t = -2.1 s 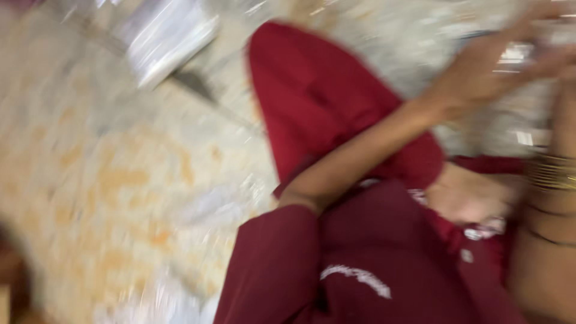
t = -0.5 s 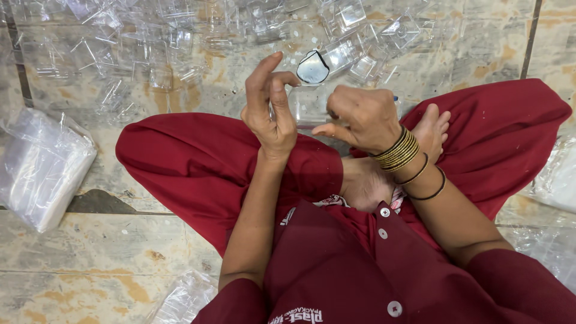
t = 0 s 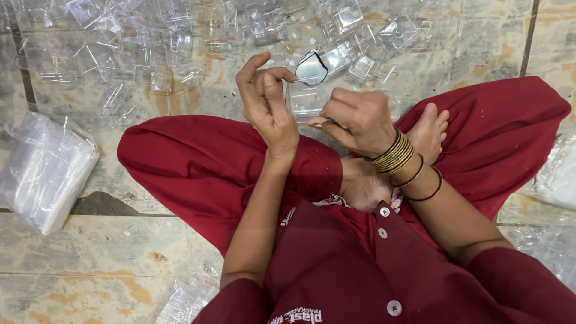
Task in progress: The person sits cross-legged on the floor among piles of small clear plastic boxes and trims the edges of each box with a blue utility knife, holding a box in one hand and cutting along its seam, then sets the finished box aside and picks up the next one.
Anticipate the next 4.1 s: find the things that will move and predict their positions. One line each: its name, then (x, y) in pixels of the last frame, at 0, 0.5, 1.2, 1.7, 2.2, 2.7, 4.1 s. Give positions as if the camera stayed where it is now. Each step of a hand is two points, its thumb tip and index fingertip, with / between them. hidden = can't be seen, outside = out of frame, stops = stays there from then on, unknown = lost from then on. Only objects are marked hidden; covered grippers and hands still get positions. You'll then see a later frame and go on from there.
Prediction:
blue utility knife: (364, 106) (336, 114) (360, 70) (332, 91) (334, 89) (345, 96) (362, 91)
small clear plastic box: (308, 102) (293, 100) (309, 97) (311, 107) (312, 107) (306, 97) (312, 86)
left hand: (268, 76)/(267, 60) (257, 70)/(255, 60) (290, 74)/(302, 67) (289, 90)/(308, 87) (290, 91)/(308, 88) (287, 78)/(302, 76) (288, 61)/(308, 64)
right hand: (310, 127)/(331, 112) (309, 120)/(311, 111) (348, 77)/(341, 70) (316, 132)/(334, 90) (315, 132)/(339, 95) (321, 101)/(328, 93) (329, 98)/(331, 89)

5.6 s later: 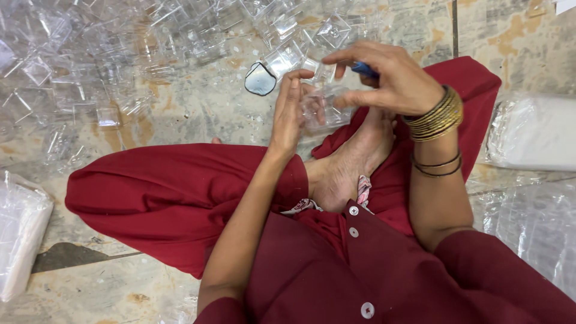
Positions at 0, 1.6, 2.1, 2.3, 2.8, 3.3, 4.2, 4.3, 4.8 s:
blue utility knife: (363, 68) hidden hidden hidden (396, 7) hidden hidden hidden hidden
small clear plastic box: (323, 106) (115, 244) (132, 285) (128, 283) stops
left hand: (293, 80)/(311, 73) (147, 224)/(99, 253) (131, 265)/(113, 305) (141, 265)/outside (94, 312)/outside outside outside/(448, 284) (461, 318)/(452, 278) (437, 217)/(450, 202)

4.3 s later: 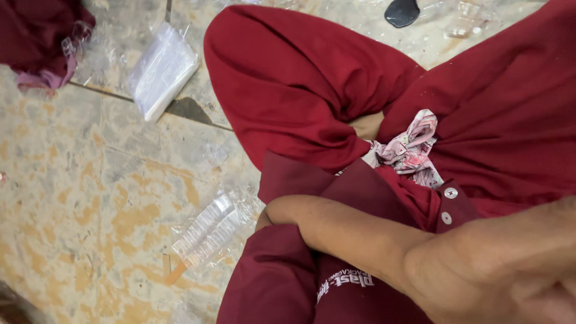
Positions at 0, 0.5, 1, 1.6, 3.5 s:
left hand: (563, 292)/(563, 265) outside outside outside unknown
right hand: (512, 68)/(517, 42) outside outside outside outside

